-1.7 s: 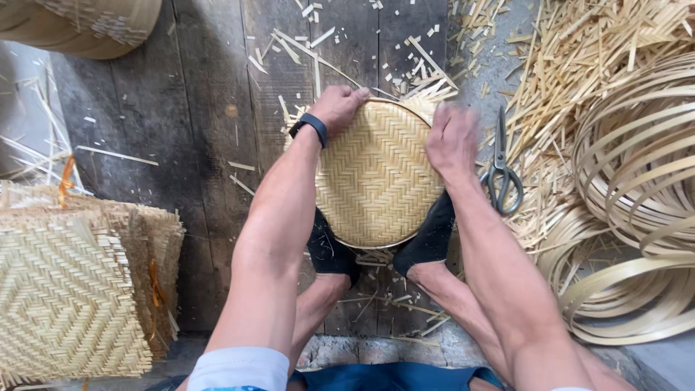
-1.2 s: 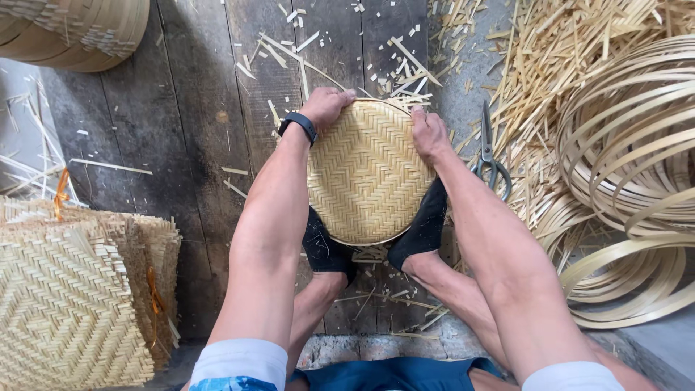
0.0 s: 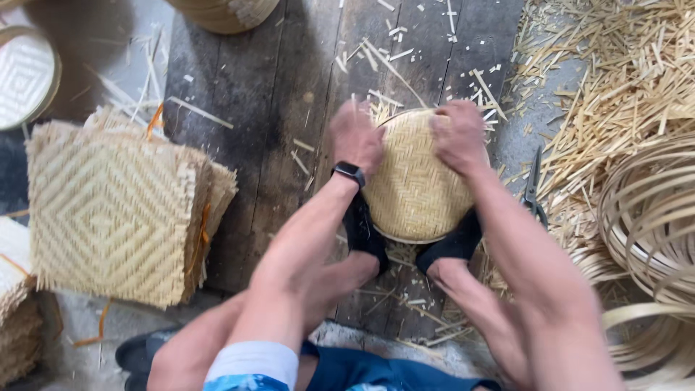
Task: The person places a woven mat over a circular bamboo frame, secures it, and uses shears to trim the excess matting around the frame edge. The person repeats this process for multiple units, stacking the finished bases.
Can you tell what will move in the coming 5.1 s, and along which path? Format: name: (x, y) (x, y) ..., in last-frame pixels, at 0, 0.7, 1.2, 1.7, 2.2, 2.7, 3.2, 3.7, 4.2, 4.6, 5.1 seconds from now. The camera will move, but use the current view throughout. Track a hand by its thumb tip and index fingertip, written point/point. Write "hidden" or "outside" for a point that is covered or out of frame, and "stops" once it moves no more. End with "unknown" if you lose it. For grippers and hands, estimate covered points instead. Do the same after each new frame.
round woven bamboo tray with rim: (418, 176) (420, 246) (417, 179) (443, 179) (427, 193) (428, 194) (437, 195) (430, 191) (434, 194) (439, 190) (440, 191)
round wooden mold: hidden hidden hidden (439, 177) (425, 196) (427, 199) (431, 191) (425, 188) (427, 192) stops
large metal shears: (531, 199) (531, 199) (531, 199) (531, 199) (531, 199) (531, 199) (531, 199) (524, 220) (497, 212) (501, 211) (496, 201)
left hand: (384, 132)/(377, 119) (492, 368)/(522, 365) (354, 139)/(348, 154) (375, 157)/(379, 155) (376, 182)/(362, 176) (383, 182)/(364, 176) (442, 202)/(418, 174) (442, 179)/(400, 163) (461, 175)/(402, 161) (466, 191)/(423, 152) (460, 205)/(437, 154)
right hand: (431, 123)/(438, 119) (523, 231)/(528, 219) (488, 170)/(460, 166) (514, 180)/(500, 177) (428, 156)/(438, 124) (399, 160)/(410, 133) (510, 223)/(537, 220) (510, 241)/(510, 235) (499, 235)/(505, 235) (490, 217)/(506, 223) (498, 214)/(508, 215)

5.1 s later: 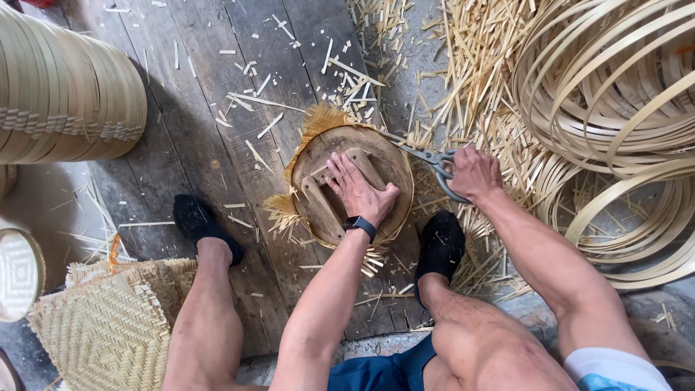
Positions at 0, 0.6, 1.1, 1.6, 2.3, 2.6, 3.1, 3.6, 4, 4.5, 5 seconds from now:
round woven bamboo tray with rim: (352, 187) (354, 184) (349, 190) (346, 185) (349, 191) (352, 192) (350, 193) (341, 194) (340, 197) stops
round wooden mold: (352, 187) (351, 186) (348, 190) (344, 187) (347, 191) (351, 192) (350, 193) (341, 194) (339, 197) stops
large metal shears: (432, 159) (404, 140) (407, 139) (418, 135) (394, 133) (418, 140) (404, 133) (391, 135) (405, 141) (391, 137) (380, 137)
left hand: (390, 185)/(338, 153) (390, 202)/(353, 154) (379, 219)/(366, 163) (374, 212)/(349, 171) (389, 204)/(353, 170) (388, 217)/(362, 174) (378, 230)/(368, 180) (383, 181)/(324, 167) (384, 204)/(339, 164) (379, 223)/(354, 170) (367, 238)/(368, 185)
right hand: (447, 168)/(460, 163) (431, 150)/(445, 139) (431, 141)/(444, 140) (430, 144)/(448, 136) (417, 138)/(434, 126) (430, 140)/(448, 129) (418, 140)/(433, 125) (406, 147)/(425, 130) (416, 144)/(427, 130) (417, 140)/(423, 130) (399, 148)/(412, 127)

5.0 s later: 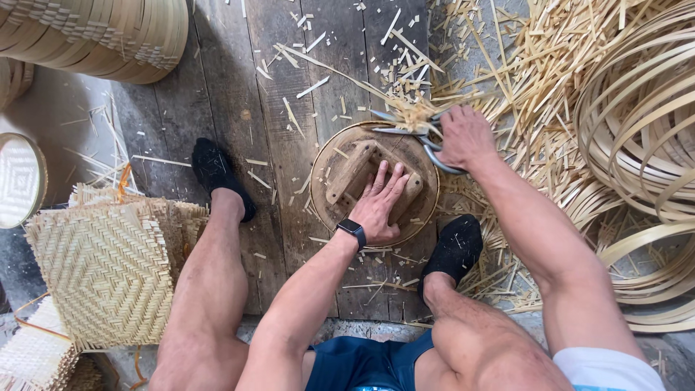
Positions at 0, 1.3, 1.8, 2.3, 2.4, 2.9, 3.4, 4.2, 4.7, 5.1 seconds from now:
round woven bamboo tray with rim: (375, 185) (379, 180) (374, 182) (372, 183) (376, 174) (374, 174) (315, 176) outside stops
round wooden mold: (375, 185) (376, 189) (371, 190) (375, 184) (379, 176) (376, 174) (354, 167) (409, 166) (366, 180) (355, 171)
large metal shears: (421, 129) (507, 129) stops
left hand: (391, 227)/(405, 174) (395, 129)/(390, 124) (359, 127)/(352, 131) (318, 170)/(313, 168) (332, 201)/(323, 198) (361, 231)/(351, 229) (308, 207)/(314, 190) (286, 115)/(266, 101) (190, 264)/(137, 263) (148, 266)/(149, 270)
right hand: (440, 144)/(458, 126) (429, 183)/(437, 182) (428, 191)/(435, 191) (437, 191)/(441, 185) (440, 190)/(444, 182) (432, 202)/(440, 198) (338, 213)/(358, 187) (483, 166)/(459, 140) (450, 156)/(421, 142) (433, 170)/(414, 159)

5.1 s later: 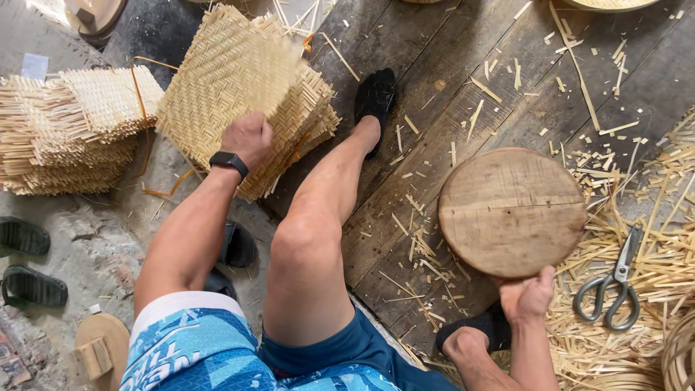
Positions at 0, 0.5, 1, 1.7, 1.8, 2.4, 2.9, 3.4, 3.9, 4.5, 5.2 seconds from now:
round wooden mold: (511, 213) (497, 215) (497, 215) (497, 215) (497, 215) hidden hidden hidden hidden hidden hidden
square woven bamboo mat: (230, 92) (478, 131) (501, 222) (534, 232) (535, 243) (485, 214) (476, 214) stops
thin bamboo hoop: hidden hidden hidden hidden hidden hidden outside outside (660, 333) (558, 248) (476, 209)
left hand: (264, 121)/(260, 125) (432, 188)/(448, 175) (438, 191)/(426, 182) (484, 258)/(486, 258) (490, 276)/(494, 274) (424, 192)/(415, 184) (420, 168)/(399, 135) (445, 161)/(424, 125) (560, 183)/(557, 219) (455, 153)/(456, 174) (415, 177)/(411, 175)
right hand: (551, 262)/(532, 240) (566, 282)/(544, 271) (525, 277)/(527, 276) (469, 255)/(495, 231) (468, 256)/(494, 230) (504, 262)/(534, 245) outside outside outside outside (528, 255)/(544, 242)

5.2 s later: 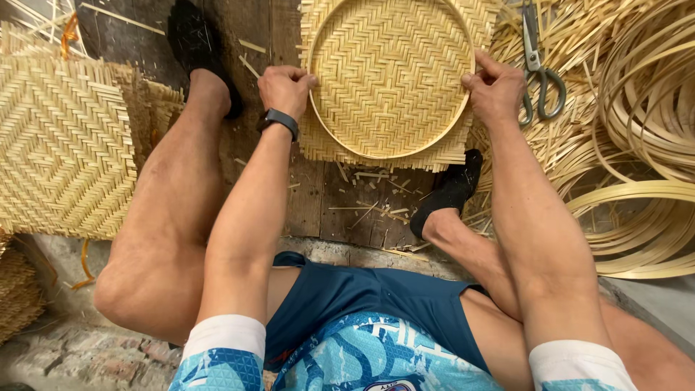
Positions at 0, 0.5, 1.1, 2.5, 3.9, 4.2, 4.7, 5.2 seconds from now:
square woven bamboo mat: (391, 74) (391, 74) (391, 74) (391, 81) (381, 95) (387, 95) (396, 101) (398, 101)
thin bamboo hoop: (391, 72) (389, 75) (392, 79) (390, 86) (380, 98) (386, 97) (398, 100) (402, 99)
left hand: (311, 80)/(306, 81) (314, 82)/(308, 82) (317, 82)/(311, 81) (392, 1)/(387, 1) (383, 2)/(369, 16) outside (325, 30)/(332, 67) (325, 43)/(338, 79)
right hand: (465, 83)/(474, 59) (463, 78)/(468, 71) (464, 80)/(468, 69) (400, 11)/(402, 1) (425, 9)/(429, 23) outside/(368, 16) (348, 14)/(380, 30) (331, 39)/(365, 43)

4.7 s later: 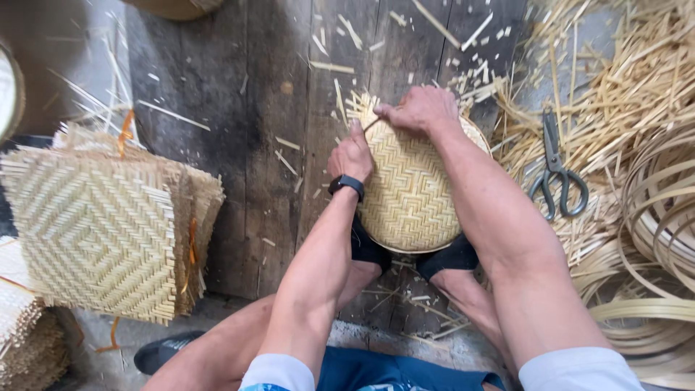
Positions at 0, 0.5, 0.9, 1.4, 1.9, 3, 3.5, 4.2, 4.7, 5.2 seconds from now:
round wooden mold: hidden hidden hidden hidden hidden (423, 209) (431, 203) (412, 191) (407, 195) (413, 193)
large metal shears: (554, 166) (554, 166) (554, 166) (554, 166) (554, 166) (554, 166) (554, 166) (498, 219) (483, 188) (487, 173)
square woven bamboo mat: (418, 185) (421, 184) (421, 182) (423, 183) (414, 177) (424, 208) (430, 204) (414, 191) stops
thin bamboo hoop: (420, 182) (424, 182) (423, 182) (423, 183) (414, 177) (424, 210) (431, 204) (412, 191) (407, 195) (413, 193)
left hand: (354, 123)/(358, 148) (353, 132)/(362, 158) (354, 131)/(355, 145) (339, 162)/(325, 155) (333, 147)/(346, 155) (396, 216)/(369, 179) (434, 200)/(393, 170) (447, 220)/(455, 178) (441, 228)/(454, 182) (427, 236)/(463, 197)
right hand: (377, 111)/(406, 120) (359, 131)/(391, 132) (399, 140)/(408, 122) (649, 324)/(668, 310) (502, 173)/(482, 176) (438, 199)/(445, 160) (534, 194)/(544, 186) (498, 239)/(516, 231) (492, 208)/(513, 207) (497, 194)/(516, 194)

